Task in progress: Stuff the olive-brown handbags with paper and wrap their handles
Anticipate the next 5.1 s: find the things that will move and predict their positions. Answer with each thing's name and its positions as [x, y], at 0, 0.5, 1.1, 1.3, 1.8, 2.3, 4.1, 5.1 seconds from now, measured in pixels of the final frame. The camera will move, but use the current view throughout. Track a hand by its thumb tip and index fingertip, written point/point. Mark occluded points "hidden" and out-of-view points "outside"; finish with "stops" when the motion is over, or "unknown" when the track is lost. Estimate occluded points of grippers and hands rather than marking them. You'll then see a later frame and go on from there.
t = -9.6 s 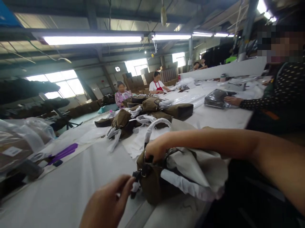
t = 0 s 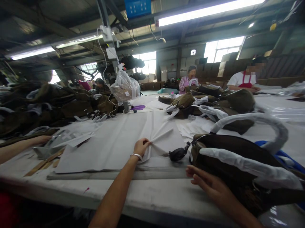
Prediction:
white stuffing paper sheet: [119, 141] [119, 170] [138, 166] [149, 161] hidden [276, 134] [233, 153] [256, 151]
coiled black strap: [178, 154] [178, 154] [178, 154] [178, 154] [178, 154] [178, 154] hidden [297, 127]
left hand: [152, 141]/[150, 144] outside/[164, 226] [103, 159]/[100, 160] unknown
right hand: [193, 175]/[186, 167] [158, 156]/[155, 154] [168, 165]/[165, 163] [158, 173]/[152, 171] [300, 133]/[265, 109] [280, 169]/[235, 142] [248, 186]/[221, 161] [241, 184]/[223, 160]

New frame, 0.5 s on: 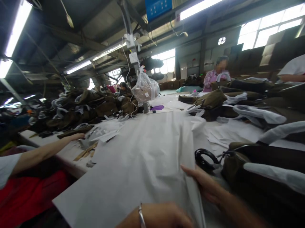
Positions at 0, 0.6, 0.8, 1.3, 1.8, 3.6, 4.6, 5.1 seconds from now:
white stuffing paper sheet: [143, 171] [159, 168] [172, 167] hidden hidden outside outside outside
coiled black strap: [206, 160] [206, 160] [206, 160] [206, 160] [206, 160] hidden hidden outside
left hand: outside [127, 156]/[124, 156] unknown
right hand: [182, 162]/[178, 158] [195, 175]/[190, 170] [184, 182]/[175, 177] unknown

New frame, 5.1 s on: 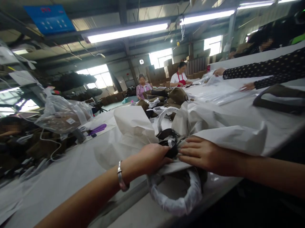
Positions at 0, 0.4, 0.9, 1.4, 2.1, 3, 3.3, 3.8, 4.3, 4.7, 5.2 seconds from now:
olive-brown handbag with wrapped handles: [179, 177] [179, 177] [179, 177] [179, 177] [179, 177] [179, 177] [179, 177] [185, 184] [188, 179] [176, 171] [164, 165]
white stuffing paper sheet: [181, 146] [181, 146] [177, 149] [171, 154] [175, 141] [175, 140] [184, 137] [177, 156] [183, 148] [186, 144] [171, 141]
coiled black strap: [169, 148] [169, 147] [164, 148] [161, 153] [168, 134] hidden hidden hidden hidden hidden hidden
left hand: [172, 162]/[167, 158] [175, 159]/[174, 158] [167, 177]/[175, 168] [167, 179]/[165, 170] [170, 140]/[168, 141] [143, 127]/[145, 125] [169, 147]/[172, 133] [162, 159]/[159, 147] [160, 156]/[165, 147] [157, 155]/[154, 142] [158, 152]/[153, 140]
right hand: [187, 158]/[181, 161] [183, 148]/[180, 152] [186, 157]/[186, 156] [187, 155]/[179, 154] [177, 153]/[170, 138] [180, 161]/[169, 148] [169, 144]/[168, 121] [178, 158]/[158, 154] unknown

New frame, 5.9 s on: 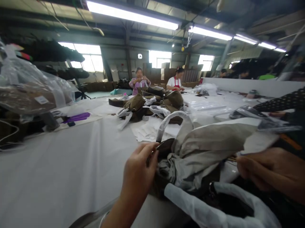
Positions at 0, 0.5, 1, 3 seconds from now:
olive-brown handbag with wrapped handles: [200, 190] [191, 176] [191, 176] [203, 157]
white stuffing paper sheet: [205, 155] [210, 138] [192, 140] hidden
left hand: [157, 152]/[161, 145] [209, 152]/[207, 141] [196, 140]/[192, 125] unknown
right hand: [233, 155]/[249, 180] [232, 154]/[209, 151] [222, 138]/[223, 129] [219, 146]/[214, 147]

